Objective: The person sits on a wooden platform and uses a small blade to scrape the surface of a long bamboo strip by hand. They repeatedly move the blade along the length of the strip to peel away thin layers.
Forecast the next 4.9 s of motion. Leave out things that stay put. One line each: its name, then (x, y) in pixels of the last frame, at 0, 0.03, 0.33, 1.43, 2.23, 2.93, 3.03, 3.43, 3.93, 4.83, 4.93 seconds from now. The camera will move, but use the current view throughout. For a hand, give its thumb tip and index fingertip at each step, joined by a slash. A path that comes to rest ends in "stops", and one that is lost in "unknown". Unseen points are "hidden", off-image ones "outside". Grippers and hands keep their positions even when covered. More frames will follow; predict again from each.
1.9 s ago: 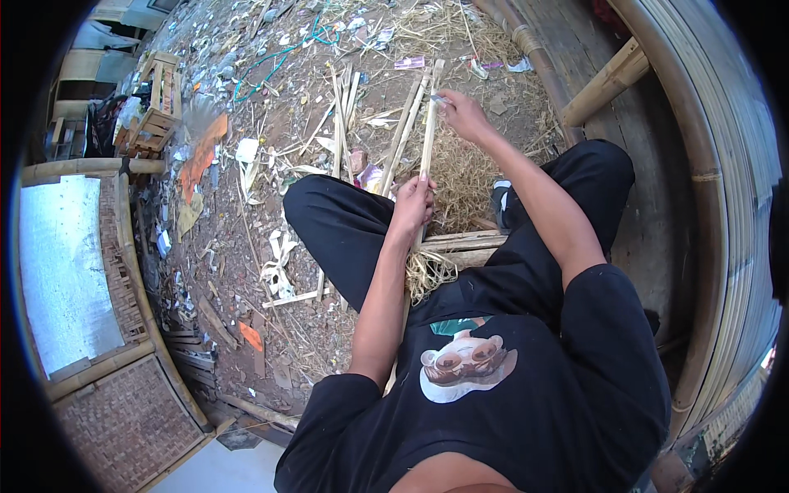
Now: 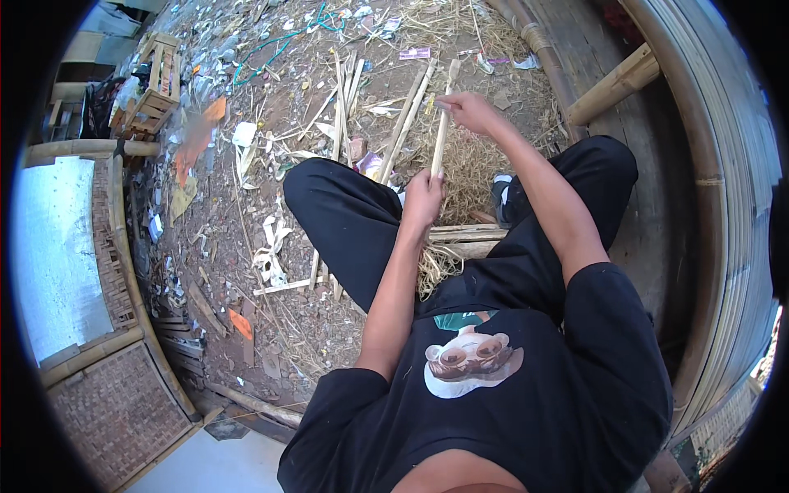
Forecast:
long bamboo strip with curly shavings: (435, 175) (437, 173) (437, 172) (429, 163) (439, 161) (439, 159) (441, 158) (445, 158) (442, 161) (429, 194) (427, 191)
small knife: (445, 105) (443, 105) (440, 97) (444, 105) (449, 74) (442, 96) (450, 85) (452, 88) (450, 102) (444, 76) (443, 64)
left hand: (437, 168)/(440, 178) (440, 168)/(442, 178) (440, 172)/(436, 179) (431, 160)/(435, 169) (434, 159)/(440, 174) (438, 158)/(444, 172) (439, 157)/(445, 172) (444, 158)/(448, 174) (443, 159)/(447, 174) (442, 163)/(447, 164) (442, 161)/(446, 162)
right hand: (447, 104)/(440, 98) (446, 102)/(438, 96) (448, 95)/(438, 88) (447, 109)/(436, 102) (456, 76)/(445, 65) (449, 93)/(439, 85) (456, 87)/(446, 77) (457, 86)/(446, 78) (455, 101)/(447, 93) (442, 79)/(439, 67) (440, 67)/(436, 53)

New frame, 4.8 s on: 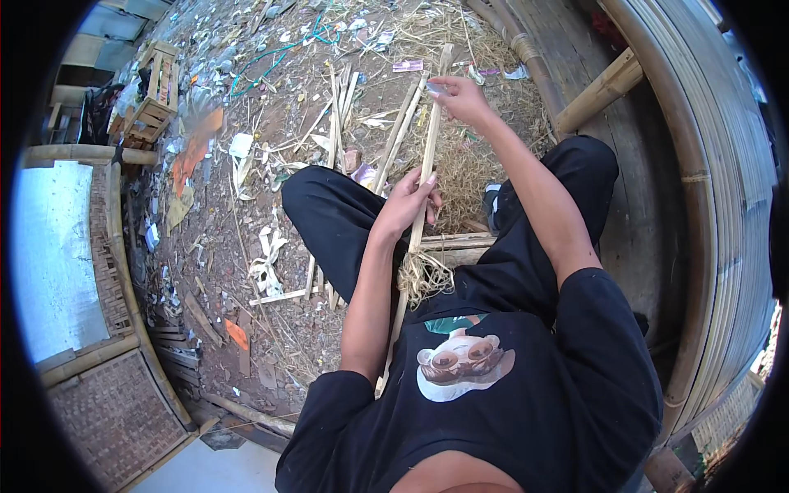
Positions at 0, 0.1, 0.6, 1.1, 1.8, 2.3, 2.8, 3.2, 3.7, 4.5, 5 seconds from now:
long bamboo strip with curly shavings: (422, 203) (419, 200) (430, 158) (430, 123) (446, 138) (442, 139) (428, 141) (426, 132) (430, 149) (427, 145) (430, 135)
small knife: (435, 89) (434, 77) (460, 35) (449, 55) (466, 44) (459, 57) (435, 88) (430, 89) (450, 60) (438, 62) (437, 76)
left hand: (434, 173)/(439, 174) (434, 171)/(437, 172) (440, 133)/(439, 138) (437, 121)/(440, 126) (454, 133)/(453, 147) (452, 136)/(441, 149) (439, 130)/(428, 144) (436, 123)/(424, 134) (446, 123)/(445, 128) (439, 117)/(445, 123) (435, 122)/(430, 131)
right hand: (434, 92)/(430, 79) (431, 79)/(428, 66) (454, 37)/(449, 25) (464, 60)/(442, 43) (475, 44)/(464, 34) (472, 55)/(461, 45) (448, 85)/(435, 78) (439, 85)/(427, 77) (449, 63)/(445, 51) (449, 63)/(433, 51) (439, 76)/(428, 65)

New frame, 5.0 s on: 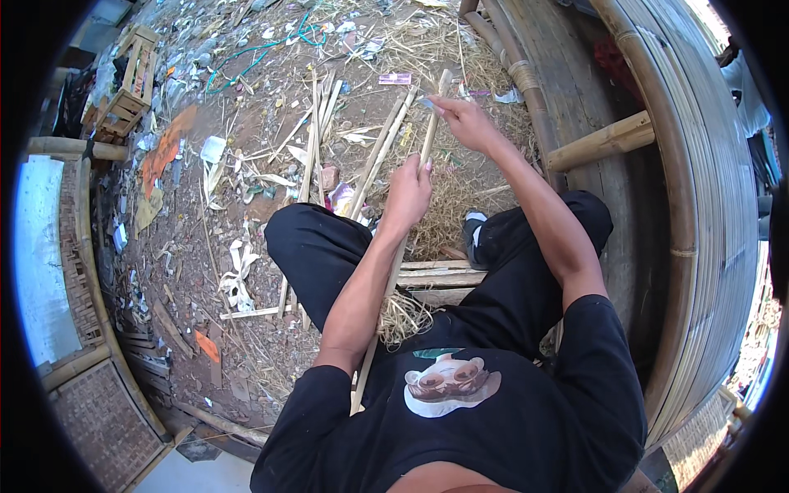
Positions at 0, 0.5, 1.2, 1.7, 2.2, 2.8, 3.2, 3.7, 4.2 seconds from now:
long bamboo strip with curly shavings: (420, 173) (407, 197) (404, 207) (401, 210) (396, 210) (395, 242) stops
small knife: (433, 107) (423, 104) (419, 108) (416, 110) (416, 108) (421, 115) (427, 117) (422, 124) (425, 114)
left hand: (427, 159)/(420, 168) (419, 149)/(426, 160) (412, 147)/(426, 142) (409, 147)/(422, 141) (411, 188)/(411, 182) (401, 250)/(398, 252) stops
right hand: (436, 107)/(425, 93) (431, 104)/(418, 92) (427, 110)/(418, 97) (422, 114)/(412, 99) (415, 111)/(408, 96) (432, 121)/(415, 97) (442, 119)/(421, 105) (441, 126)/(419, 110) (438, 117)/(439, 122)

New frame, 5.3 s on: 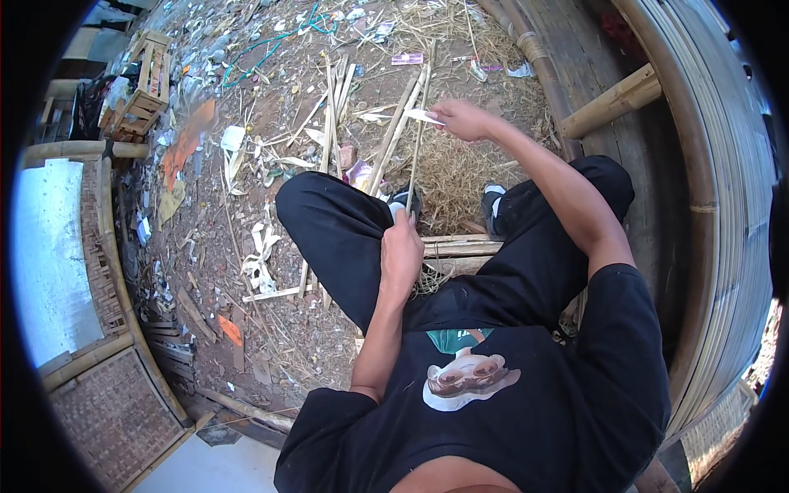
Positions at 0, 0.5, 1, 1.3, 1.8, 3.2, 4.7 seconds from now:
long bamboo strip with curly shavings: (409, 207) (403, 208) (403, 207) (407, 203) (411, 202) (413, 191) (409, 190)
small knife: (424, 117) (409, 151) (416, 118) (424, 92) (422, 98) (417, 90) (409, 117)
left hand: (411, 215)/(408, 220) (407, 213)/(404, 218) (408, 210)/(408, 217) (416, 204)/(419, 214) (416, 204)/(413, 210) (418, 192)/(422, 208) (404, 178)/(416, 198)
right hand: (431, 108)/(440, 117) (426, 137)/(431, 141) (425, 123)/(426, 124) (433, 95)/(418, 82) (435, 96)/(414, 84) (429, 94)/(409, 78) (422, 114)/(402, 100)

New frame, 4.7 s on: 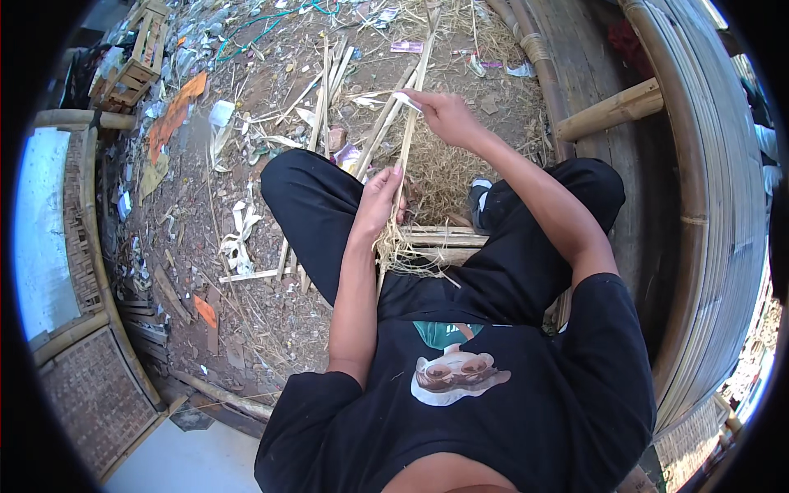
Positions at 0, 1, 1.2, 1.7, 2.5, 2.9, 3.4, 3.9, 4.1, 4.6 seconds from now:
long bamboo strip with curly shavings: (401, 175) (384, 190) (392, 169) (404, 148) (410, 162) (410, 168) (406, 169) (401, 140) (401, 155) (402, 161)
small knife: (408, 101) (400, 105) (394, 98) (413, 83) (426, 73) (422, 97) (411, 118) (392, 156) (414, 114) (408, 119)
left hand: (397, 162)/(407, 183) (388, 181)/(394, 189) (379, 168)/(399, 192) (404, 180)/(407, 188) (420, 181)/(421, 188) (423, 182)/(421, 191) (420, 181)/(417, 193) (411, 171)/(411, 179) (416, 170)/(415, 180) (414, 176)/(400, 183)
right hand: (422, 100)/(403, 84) (402, 111)/(396, 120) (406, 98)/(401, 105) (428, 84)/(412, 78) (436, 75)/(428, 65) (432, 95)/(422, 85) (421, 120)/(409, 110) (406, 151)/(390, 142) (427, 116)/(414, 105) (421, 120)/(404, 106)

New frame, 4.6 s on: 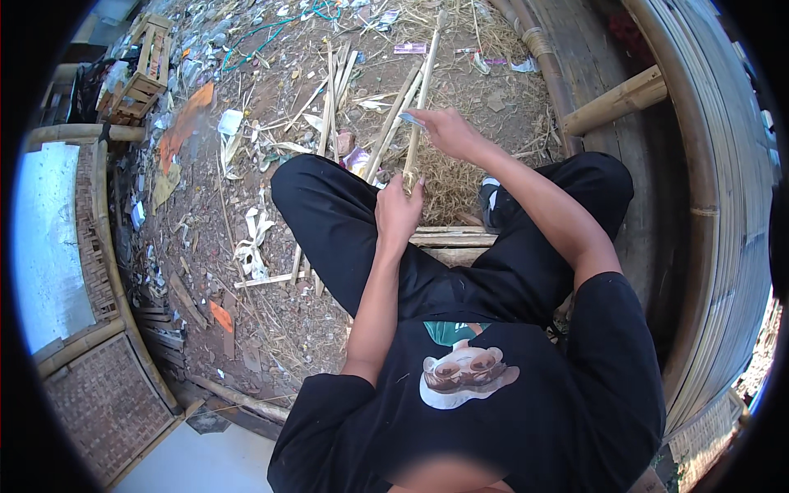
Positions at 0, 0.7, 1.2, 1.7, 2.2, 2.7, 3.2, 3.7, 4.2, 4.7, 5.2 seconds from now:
long bamboo strip with curly shavings: (409, 163) (413, 168) (410, 164) (410, 163) (394, 163) (411, 178) (399, 179) (403, 168) (403, 176) stops
small knife: (413, 121) (417, 130) (413, 127) (411, 127) (417, 149) (437, 78) (420, 95) (415, 99) (411, 106) (407, 107) (430, 83)
left hand: (421, 178)/(408, 185) (421, 182)/(408, 191) (418, 180)/(405, 189) (420, 180)/(404, 189) (407, 178)/(395, 184) (405, 213)/(401, 228) (408, 173)/(410, 165) (412, 143)/(419, 153) (412, 144)/(418, 154) (408, 150)/(414, 160) (414, 153)/(420, 164)
right hand: (426, 121)/(409, 108) (427, 133)/(414, 121) (418, 127)/(413, 123) (415, 126)/(419, 128) (419, 153)/(415, 140) (430, 71)/(441, 86) (410, 94)/(417, 113) (420, 97)/(422, 97) (421, 101)/(423, 113) (416, 102)/(418, 114) (435, 74)/(441, 85)

